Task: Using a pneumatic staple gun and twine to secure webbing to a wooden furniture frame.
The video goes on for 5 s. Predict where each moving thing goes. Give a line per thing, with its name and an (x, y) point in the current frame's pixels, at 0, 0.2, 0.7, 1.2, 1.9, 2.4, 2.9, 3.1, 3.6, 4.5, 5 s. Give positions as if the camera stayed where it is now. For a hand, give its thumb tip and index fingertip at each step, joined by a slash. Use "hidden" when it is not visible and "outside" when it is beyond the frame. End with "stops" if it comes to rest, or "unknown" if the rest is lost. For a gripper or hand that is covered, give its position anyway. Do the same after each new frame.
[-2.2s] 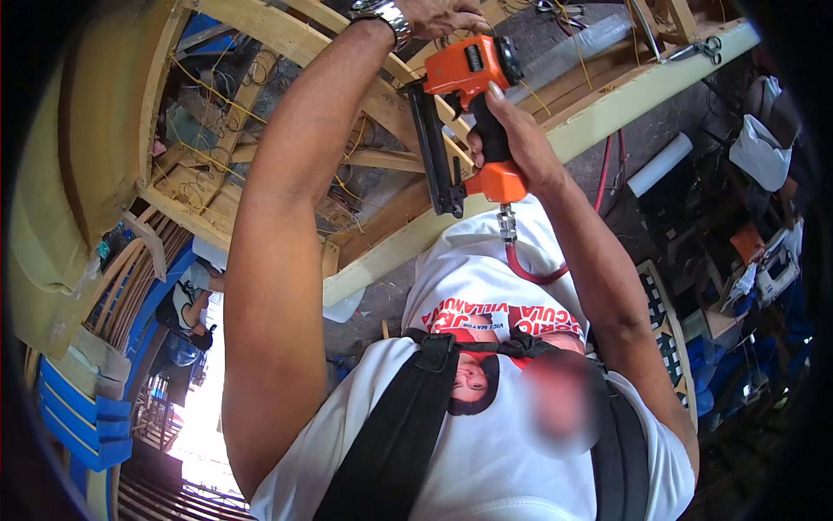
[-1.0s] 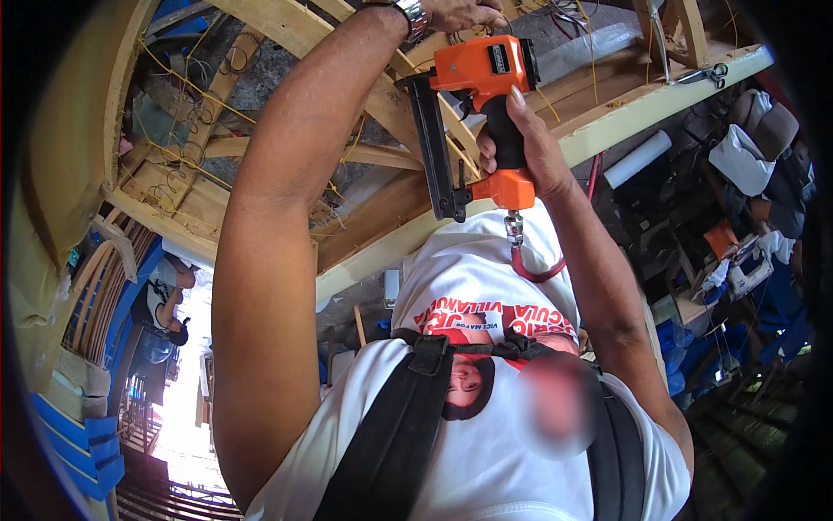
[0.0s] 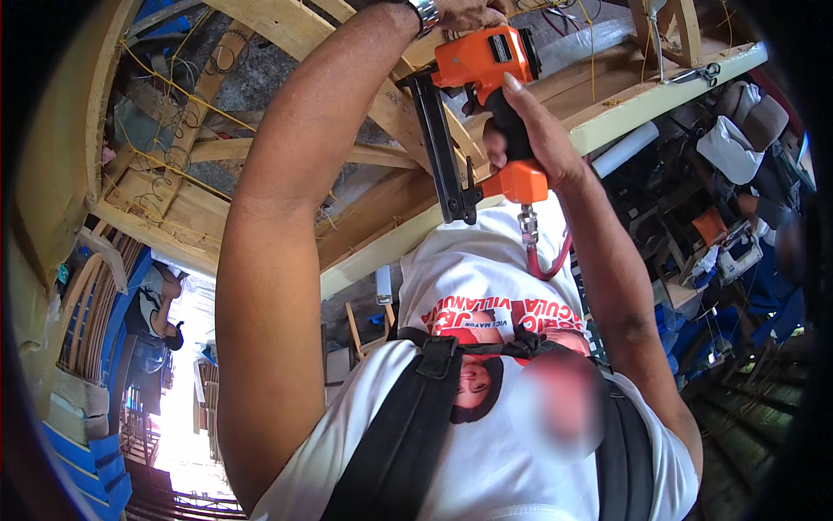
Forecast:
orange pneumatic staple gun: (497, 107) (498, 102) (545, 134) (675, 231) (734, 206) (742, 96) (729, 86) (726, 86) (728, 93) stops
left hand: (502, 21)/(492, 22) (507, 20)/(506, 8) outside (360, 195)/(357, 171) (666, 155)/(659, 106) (528, 299)/(510, 302) (527, 276)/(523, 272) (519, 283)/(512, 278) (506, 314)/(504, 308) (557, 344)/(555, 332) (548, 328)/(546, 317)
right hand: (510, 80)/(481, 113) (518, 79)/(491, 119) (622, 162)/(574, 182) (699, 295)/(681, 291) (750, 279)/(760, 249) (763, 170)/(783, 154) (745, 153)/(770, 141) (739, 156)/(762, 138) (648, 258)/(645, 249) (649, 292)/(642, 281) (636, 300)/(632, 284)

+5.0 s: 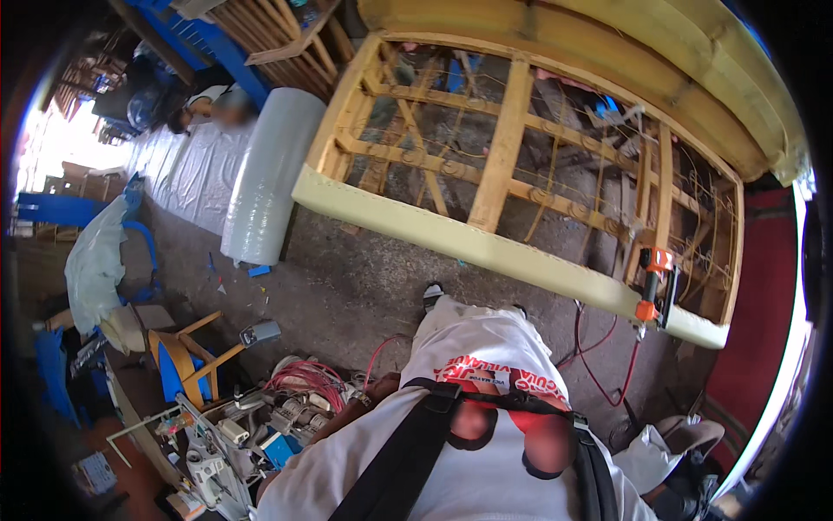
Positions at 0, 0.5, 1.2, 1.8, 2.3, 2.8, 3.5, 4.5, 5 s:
left hand: (409, 387)/(412, 382) (363, 380)/(368, 377) (565, 357)/(565, 354) (643, 328)/(647, 321) (652, 283)/(653, 277) (667, 173)/(665, 169) (662, 141)/(657, 132) (647, 114)/(644, 118) (644, 116)/(635, 118)
right hand: (540, 338)/(537, 340) (493, 402)/(496, 401) (536, 463)/(534, 461) (667, 342)/(681, 332) (664, 290)/(675, 285) (664, 285)/(675, 280) (667, 279)/(677, 275) stops

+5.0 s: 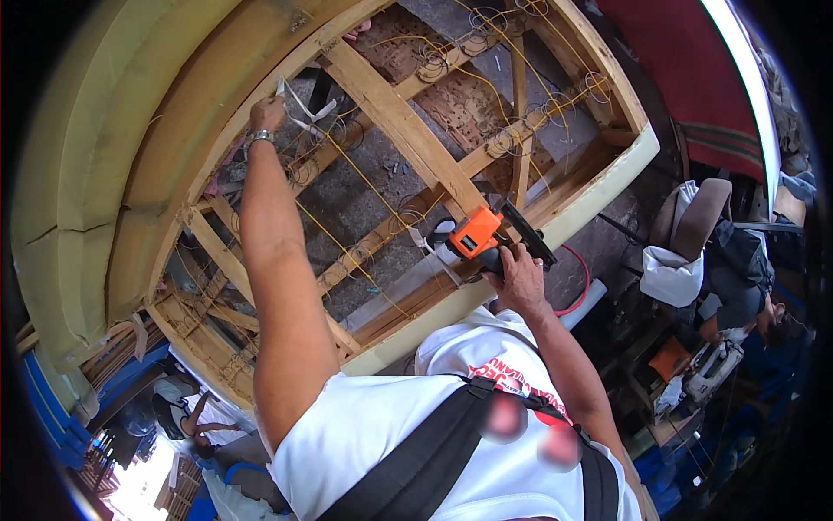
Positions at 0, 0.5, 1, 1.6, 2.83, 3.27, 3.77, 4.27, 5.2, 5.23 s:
orange pneumatic staple gun: (489, 245) (486, 247) (491, 249) (506, 253) (572, 302) stops
white webbing strap: (294, 102) (295, 106) (302, 103) (326, 120) (326, 120) (326, 120) (326, 120) (326, 120) hidden hidden
left hand: (281, 91)/(280, 103) (300, 136)/(300, 139) (319, 135)/(310, 139) (437, 231)/(429, 235) (596, 282)/(603, 256) (602, 289)/(604, 258) (611, 276)/(605, 252) (628, 274)/(620, 253) (651, 174)/(646, 160) (650, 168)/(644, 155)
right hand: (491, 276)/(502, 248) (486, 279)/(499, 251) (492, 282)/(505, 253) (506, 289)/(519, 261) (561, 398)/(558, 396) (600, 403)/(597, 403) (591, 389)/(589, 387) (669, 298)/(665, 295) (700, 181)/(696, 183) (700, 180)/(696, 183)

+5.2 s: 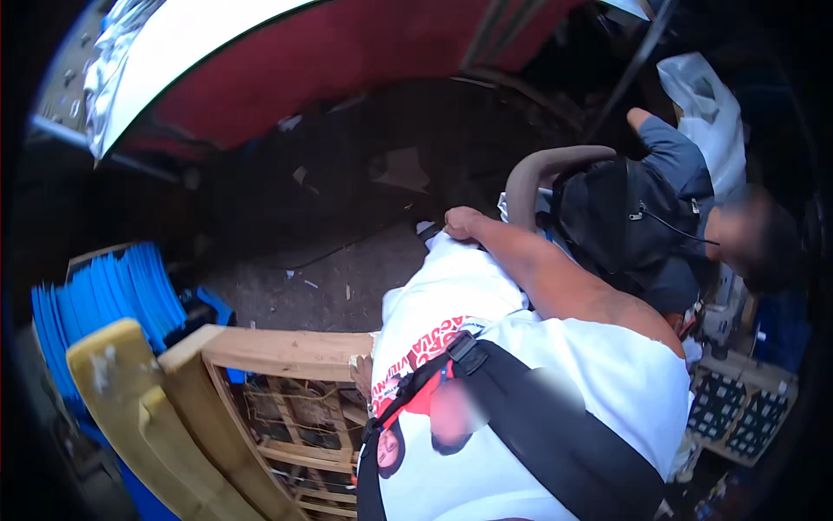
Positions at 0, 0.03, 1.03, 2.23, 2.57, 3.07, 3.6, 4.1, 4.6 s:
long gray fabric strip: hidden hidden hidden hidden hidden hidden (491, 99) (472, 92) (489, 68)
left hand: (372, 353)/(360, 342) (369, 346)/(358, 336) (247, 181)/(246, 185) (393, 65)/(390, 67) (386, 80)/(386, 83) (460, 106)/(457, 108) (473, 104)/(472, 105) (480, 128)/(476, 121) (494, 67)/(497, 71)
right hand: (447, 232)/(451, 232) (450, 224)/(455, 224) (503, 173)/(520, 162) (525, 154)/(560, 171) (548, 151)/(573, 176) (558, 153)/(576, 175) (501, 155)/(508, 164) (481, 144)/(478, 142) (554, 181)/(560, 201)

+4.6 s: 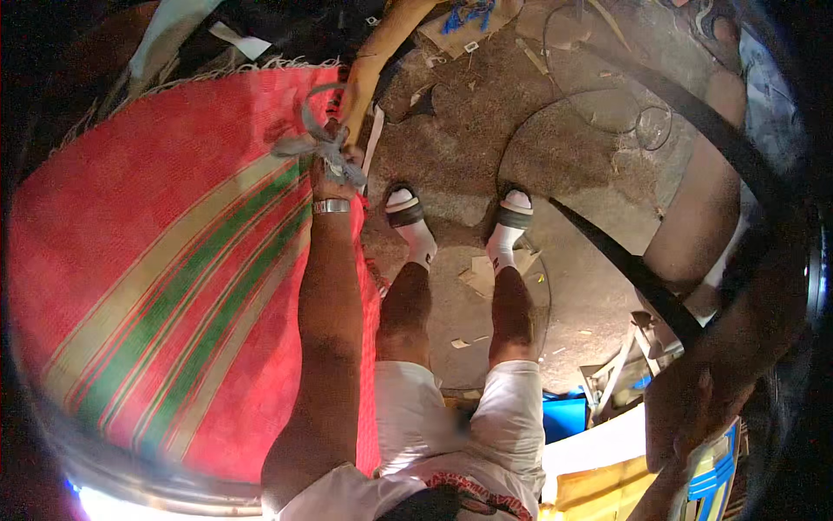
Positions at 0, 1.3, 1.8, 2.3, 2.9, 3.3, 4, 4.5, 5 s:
long gray fabric strip: (320, 146) (608, 467) outside hidden outside outside (621, 506) hidden (668, 479)
right hand: (717, 368)/(735, 356) (590, 478)/(588, 465) outside unknown

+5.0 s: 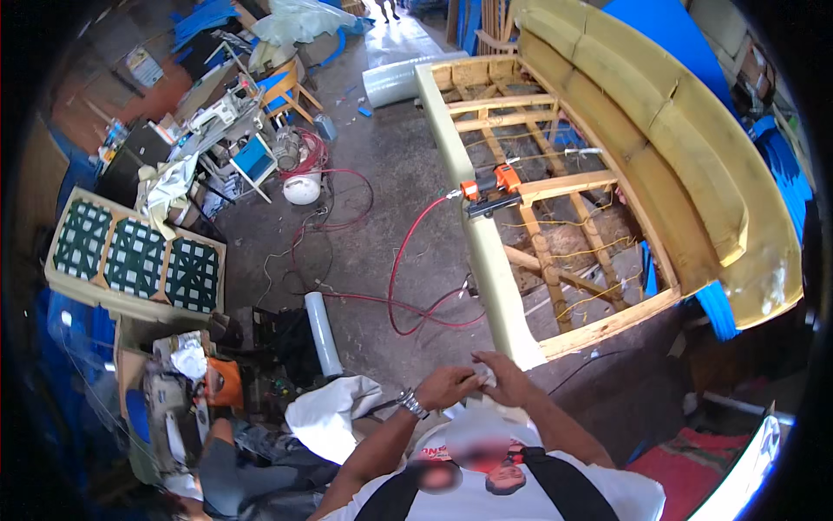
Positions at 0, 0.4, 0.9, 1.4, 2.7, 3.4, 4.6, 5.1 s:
long gray fabric strip: (483, 375) (406, 298) (313, 253) (329, 196) (426, 138) (434, 72) (431, 101) (432, 79)
short gray fabric strip: hidden hidden hidden hidden (423, 82) (450, 63) (461, 59) (460, 59)
left hand: (477, 376)/(468, 380) (378, 304)/(372, 317) (289, 258)/(288, 270) (241, 223)/(241, 224) (421, 80)/(423, 82) (446, 67)/(444, 71) (453, 74)/(462, 75) (432, 75)/(440, 82)
right hand: (482, 383)/(479, 358) (438, 291)/(441, 296) (350, 237)/(355, 248) (330, 197)/(336, 203) (420, 131)/(416, 139) (425, 71)/(427, 76) (418, 100)/(416, 108) (433, 80)/(435, 84)

